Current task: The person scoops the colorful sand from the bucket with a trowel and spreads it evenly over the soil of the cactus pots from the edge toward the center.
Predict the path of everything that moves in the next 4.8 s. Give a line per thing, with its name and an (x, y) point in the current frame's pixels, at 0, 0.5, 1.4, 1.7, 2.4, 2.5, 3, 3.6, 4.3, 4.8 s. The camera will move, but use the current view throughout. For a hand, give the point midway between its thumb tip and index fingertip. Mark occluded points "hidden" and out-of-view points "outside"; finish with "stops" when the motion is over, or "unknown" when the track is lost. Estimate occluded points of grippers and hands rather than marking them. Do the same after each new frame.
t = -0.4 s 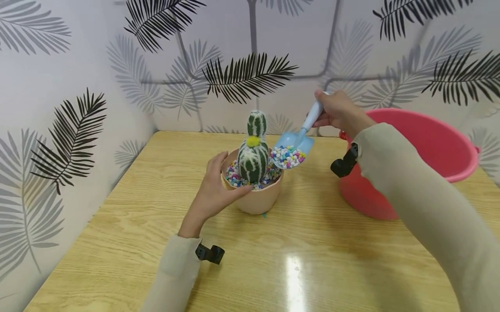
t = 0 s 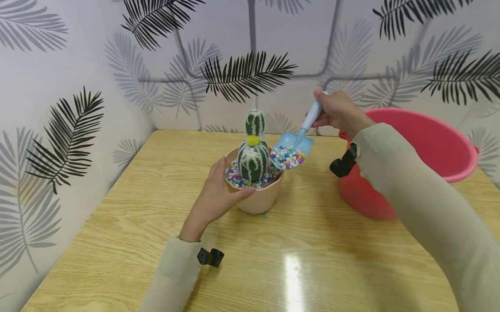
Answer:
light blue trowel: (298, 140) (298, 141) (299, 139) (299, 139) (295, 138) (295, 137) (300, 130) (293, 137) (306, 126) (334, 114)
left hand: (242, 169) (242, 167) (247, 169) (251, 173) stops
right hand: (311, 101) (314, 101) (316, 101) (316, 101) (310, 99) (310, 97) (311, 85) (301, 92) (319, 81) (353, 67)

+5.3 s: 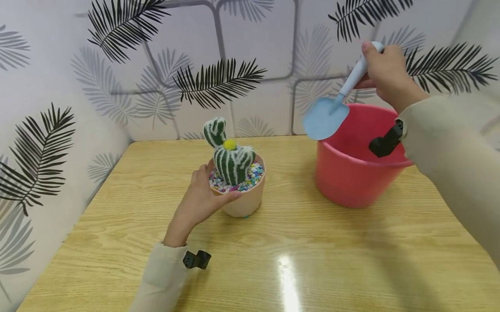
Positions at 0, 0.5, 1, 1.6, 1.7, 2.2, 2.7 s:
light blue trowel: (337, 102) (360, 106) (379, 117) (383, 140) (383, 143) (382, 147) hidden
right hand: (355, 58) (379, 61) (395, 73) (396, 101) (394, 103) (384, 115) unknown

